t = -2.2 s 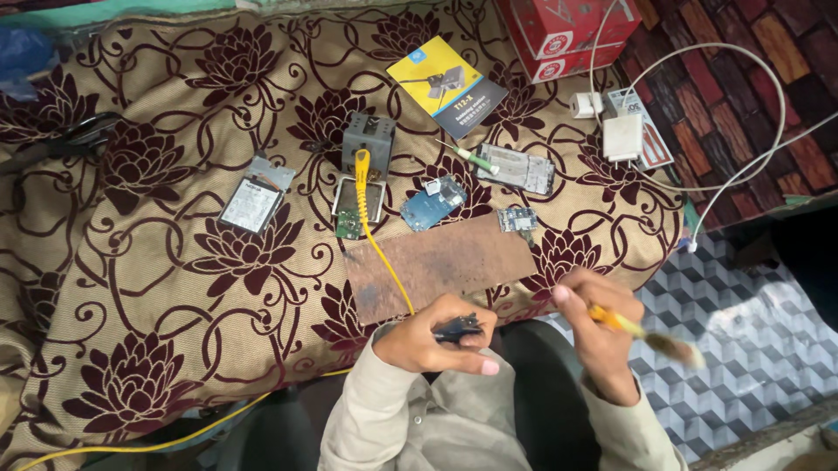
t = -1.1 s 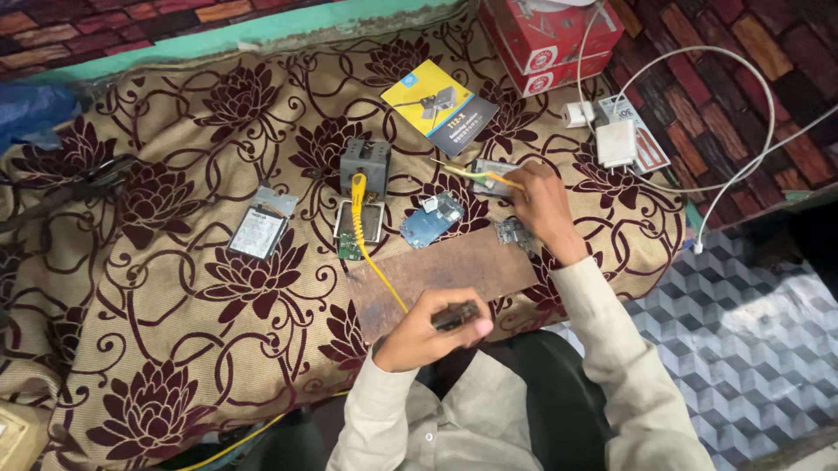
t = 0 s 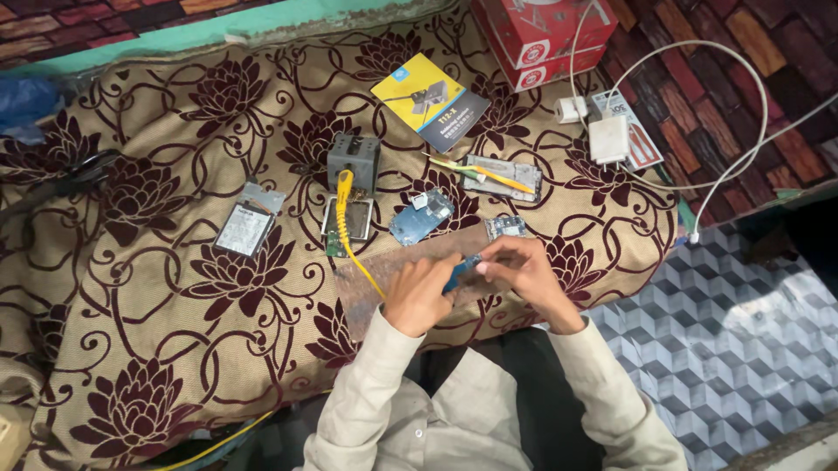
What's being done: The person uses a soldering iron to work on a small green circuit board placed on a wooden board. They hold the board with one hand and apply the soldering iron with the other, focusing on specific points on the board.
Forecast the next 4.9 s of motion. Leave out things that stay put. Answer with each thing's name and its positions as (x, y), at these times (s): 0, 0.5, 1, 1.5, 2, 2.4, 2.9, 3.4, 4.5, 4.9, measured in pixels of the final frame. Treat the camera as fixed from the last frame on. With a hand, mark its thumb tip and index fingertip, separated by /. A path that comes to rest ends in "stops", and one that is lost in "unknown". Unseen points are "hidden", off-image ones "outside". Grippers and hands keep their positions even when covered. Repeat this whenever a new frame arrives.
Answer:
narrow blue circuit board: (461, 272) (452, 256) (483, 237) (483, 237) (483, 237) (483, 237) (483, 237) (483, 237) (467, 239) (470, 240)
small green circuit board: (337, 245) (337, 245) (337, 245) (337, 245) (337, 245) (393, 172) (541, 203) (590, 167) (520, 173) (524, 175)
yellow soldering iron: (346, 182) (346, 182) (346, 182) (373, 171) (401, 168) (496, 167) (601, 230) (588, 238) (569, 252) (570, 252)
left hand: (451, 292)/(457, 252) (457, 286)/(449, 283) (349, 285)/(336, 305) (324, 293)/(321, 342) (374, 239)/(344, 223) (374, 224)/(356, 205) (460, 235)/(461, 217) (493, 247)/(491, 218) (449, 274)/(473, 241) (464, 257)/(457, 232)
right hand: (477, 267)/(477, 258) (474, 253)/(478, 257) (390, 212)/(375, 169) (360, 179)/(366, 170) (405, 167)/(401, 161) (529, 170)/(523, 152) (653, 246)/(630, 227) (643, 245)/(620, 230) (613, 260)/(594, 244) (614, 259)/(596, 243)

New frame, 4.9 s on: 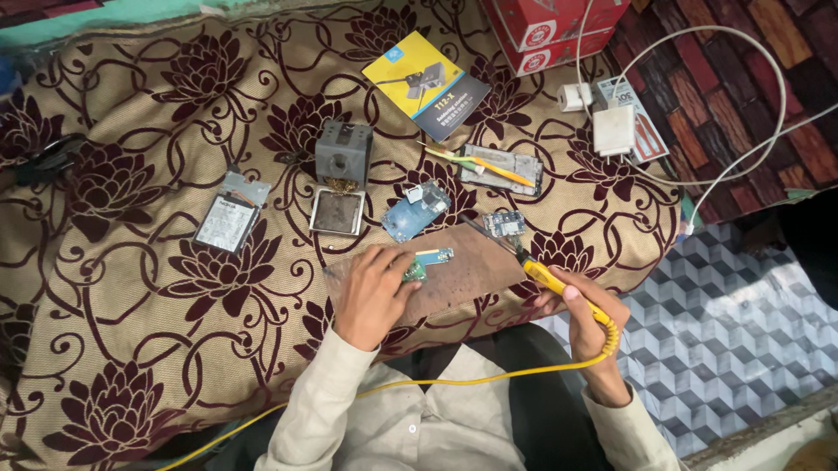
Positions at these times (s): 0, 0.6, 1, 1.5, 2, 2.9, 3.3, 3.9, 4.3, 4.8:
small green circuit board: (414, 271) (411, 269) (406, 266) (396, 257) (396, 256) (394, 256) (395, 256) (393, 258) (395, 264) (386, 269)
yellow soldering iron: (534, 270) (537, 279) (538, 277) (525, 272) (528, 263) (522, 239) (522, 236) (521, 232) (517, 225) (502, 245)
left hand: (416, 284)/(410, 256) (407, 285)/(408, 258) (404, 285)/(402, 261) (399, 281)/(395, 259) (395, 280)/(396, 259) (393, 282)/(395, 259) (395, 282)/(396, 260) (392, 284)/(395, 260) (393, 286)/(395, 264) (390, 290)/(391, 268)
right hand: (571, 290)/(555, 270) (570, 296)/(557, 277) (561, 288)/(548, 262) (529, 272)/(524, 260) (536, 258)/(537, 267) (526, 228)/(540, 241) (524, 228)/(534, 240) (519, 225)/(533, 234) (515, 214)/(533, 226) (497, 237)/(512, 247)

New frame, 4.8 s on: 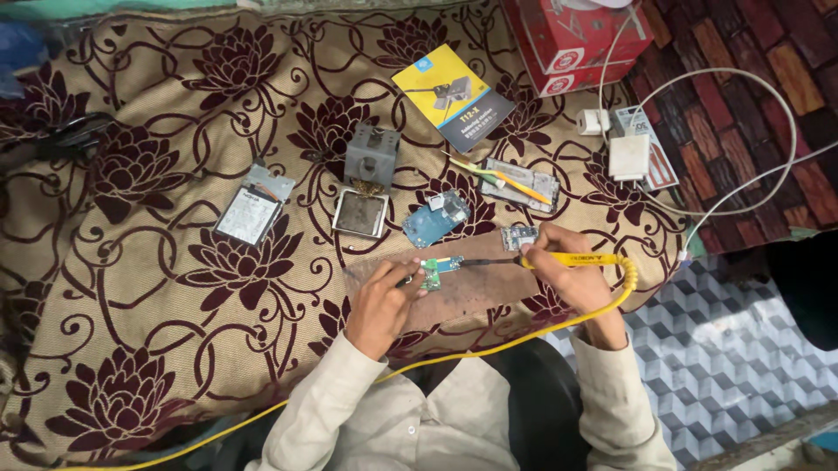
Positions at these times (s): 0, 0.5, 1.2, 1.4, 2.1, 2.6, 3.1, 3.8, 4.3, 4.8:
narrow blue circuit board: (443, 264) (438, 265) (444, 266) (444, 267) (445, 269) (443, 270) (445, 270) (438, 271) (428, 275) (429, 274)
small green circuit board: (431, 275) (428, 275) (432, 276) (432, 278) (434, 278) (431, 279) (431, 279) (426, 281) (415, 284) (415, 284)
yellow soldering iron: (533, 260) (543, 248) (545, 251) (547, 243) (548, 260) (546, 261) (583, 259) (540, 275) (524, 283) (540, 287)
brown wooden board: (443, 280) (443, 280) (443, 280) (443, 280) (443, 280) (443, 280) (443, 280) (438, 284) (426, 288) (426, 289)
left hand: (421, 295)/(424, 274) (416, 295)/(420, 273) (422, 294)/(424, 272) (422, 295)/(425, 274) (423, 298)/(426, 276) (423, 299)/(422, 277) (424, 300)/(423, 277) (416, 302)/(416, 279) (405, 305)/(406, 284) (404, 305)/(405, 284)
right hand: (528, 252)/(541, 263) (545, 236)/(546, 253) (538, 243)/(550, 258) (544, 229)/(544, 241) (545, 249)/(559, 265) (542, 250)/(557, 267) (597, 241)/(590, 249) (551, 262)/(540, 268) (535, 275)/(527, 283) (548, 276)/(550, 292)

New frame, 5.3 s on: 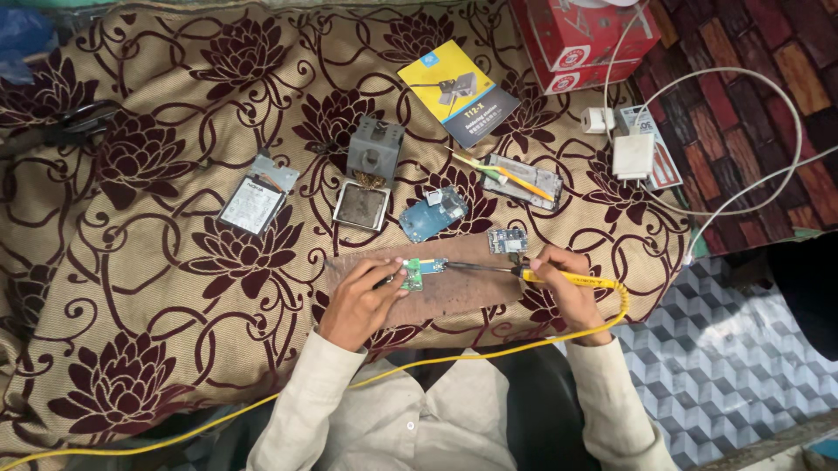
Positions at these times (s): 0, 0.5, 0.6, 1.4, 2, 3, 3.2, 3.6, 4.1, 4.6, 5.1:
yellow soldering iron: (533, 275) (533, 270) (531, 266) (528, 258) (528, 253) (528, 255) (530, 261) (527, 256) (525, 259) (531, 262) (528, 271)
right hand: (536, 264)/(540, 279) (536, 256)/(543, 275) (535, 254)/(544, 273) (525, 248)/(535, 262) (524, 243)/(534, 258) (529, 238)/(530, 252) (523, 262)/(529, 265) (520, 249)/(534, 262) (517, 257)/(534, 264) (525, 251)/(537, 268) (518, 265)/(533, 277)

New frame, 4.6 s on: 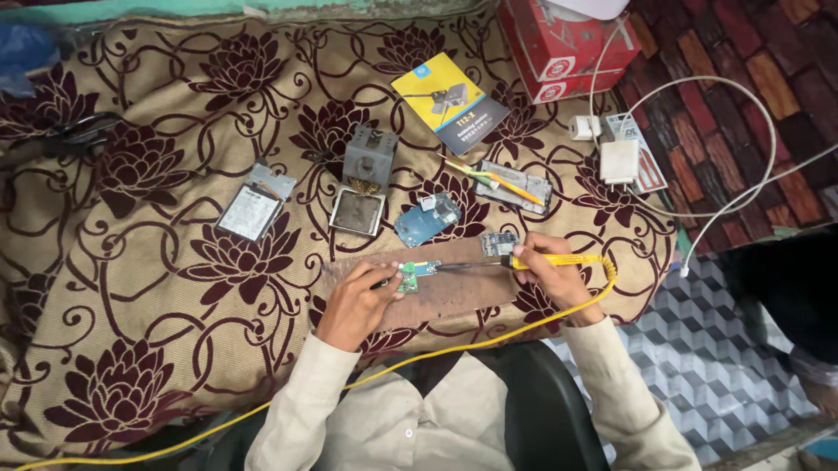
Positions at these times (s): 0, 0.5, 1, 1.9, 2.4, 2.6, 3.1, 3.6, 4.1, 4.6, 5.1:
narrow blue circuit board: (420, 268) (420, 268) (419, 267) (411, 260) (417, 264) (417, 265) (429, 285) (431, 290) (430, 286) stops
small green circuit board: (409, 277) (408, 277) (408, 276) (405, 274) (407, 276) (408, 277) (415, 291) (414, 295) (417, 290) stops
yellow soldering iron: (521, 262) (519, 270) (518, 269) (514, 281) (519, 279) (519, 282) (536, 299) (531, 307) (534, 308) (534, 294) (533, 302)
left hand: (398, 296)/(403, 277) (397, 297)/(402, 278) (396, 295)/(400, 276) (397, 297)/(397, 276) (402, 296)/(402, 255) (401, 296)/(403, 265) (405, 315)/(416, 286) (393, 301)/(408, 284) (410, 308)/(412, 286) (400, 303)/(414, 287) (403, 301)/(412, 285)
right hand: (515, 251)/(527, 268) (509, 265)/(524, 275) (509, 270)/(528, 278) (505, 282)/(511, 281) (517, 271)/(520, 281) (515, 273)/(520, 282) (534, 289)/(538, 301) (531, 302)/(532, 307) (536, 300)/(540, 310) (533, 287)/(540, 302) (528, 303)/(536, 309)

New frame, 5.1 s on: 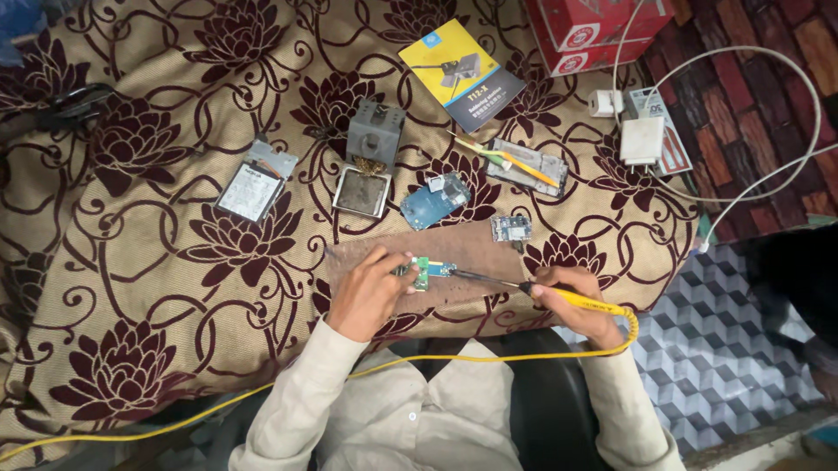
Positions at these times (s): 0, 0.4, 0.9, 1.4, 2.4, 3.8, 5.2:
yellow soldering iron: (541, 290) (540, 294) (541, 295) (540, 283) (542, 280) (539, 290) (542, 273)
left hand: (406, 287)/(416, 271) (396, 293)/(414, 274) (392, 293)/(410, 279) stops
right hand: (536, 291)/(544, 298) (534, 294)/(544, 301) (535, 295)/(544, 300) (536, 279)/(548, 292) (536, 268)/(546, 285) (534, 287)/(542, 295) (540, 262)/(553, 278)

